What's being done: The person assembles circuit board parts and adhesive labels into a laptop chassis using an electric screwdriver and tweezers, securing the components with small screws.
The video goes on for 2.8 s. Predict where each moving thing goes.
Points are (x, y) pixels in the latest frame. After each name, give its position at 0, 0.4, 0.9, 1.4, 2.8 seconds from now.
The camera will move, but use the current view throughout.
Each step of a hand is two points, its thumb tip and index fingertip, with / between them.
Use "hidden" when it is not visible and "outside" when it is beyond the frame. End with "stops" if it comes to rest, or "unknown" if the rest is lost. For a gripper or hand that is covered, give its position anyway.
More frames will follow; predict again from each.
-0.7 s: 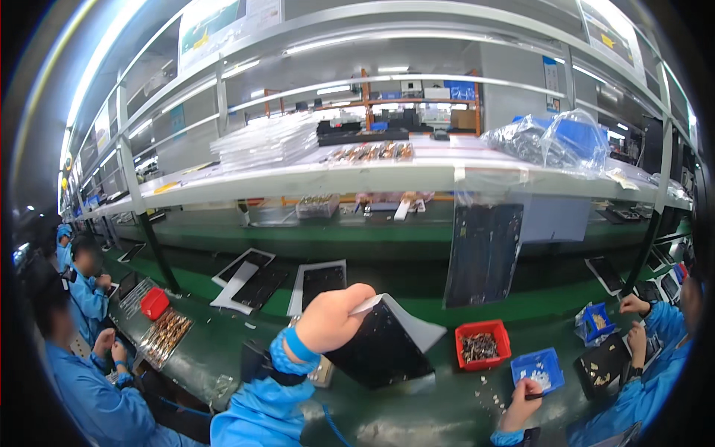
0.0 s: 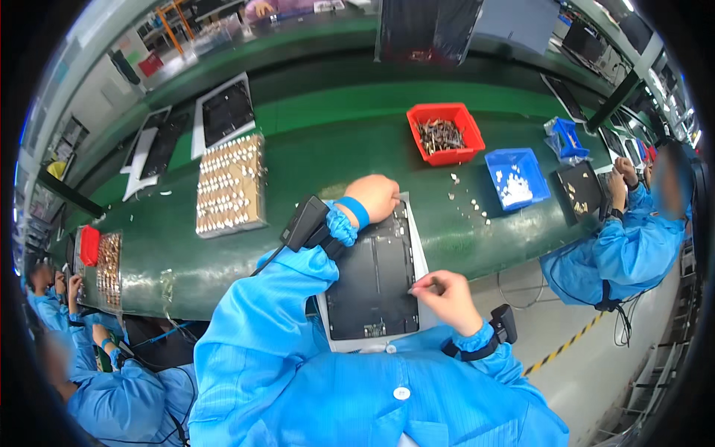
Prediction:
black chassis with white foam sheet: (371, 274) (370, 273) (349, 246) (375, 285) (375, 266)
black tweezers: (431, 288) (442, 303) (463, 284) (456, 278) (426, 128)
left hand: (398, 207)/(390, 204) (392, 199)/(387, 200) (324, 169)/(323, 170) (428, 242)/(430, 235) (350, 241)/(356, 233)
right hand: (419, 287)/(420, 283) (426, 303)/(425, 299) (438, 281)/(438, 278) (437, 276)/(436, 272) (427, 138)/(433, 135)

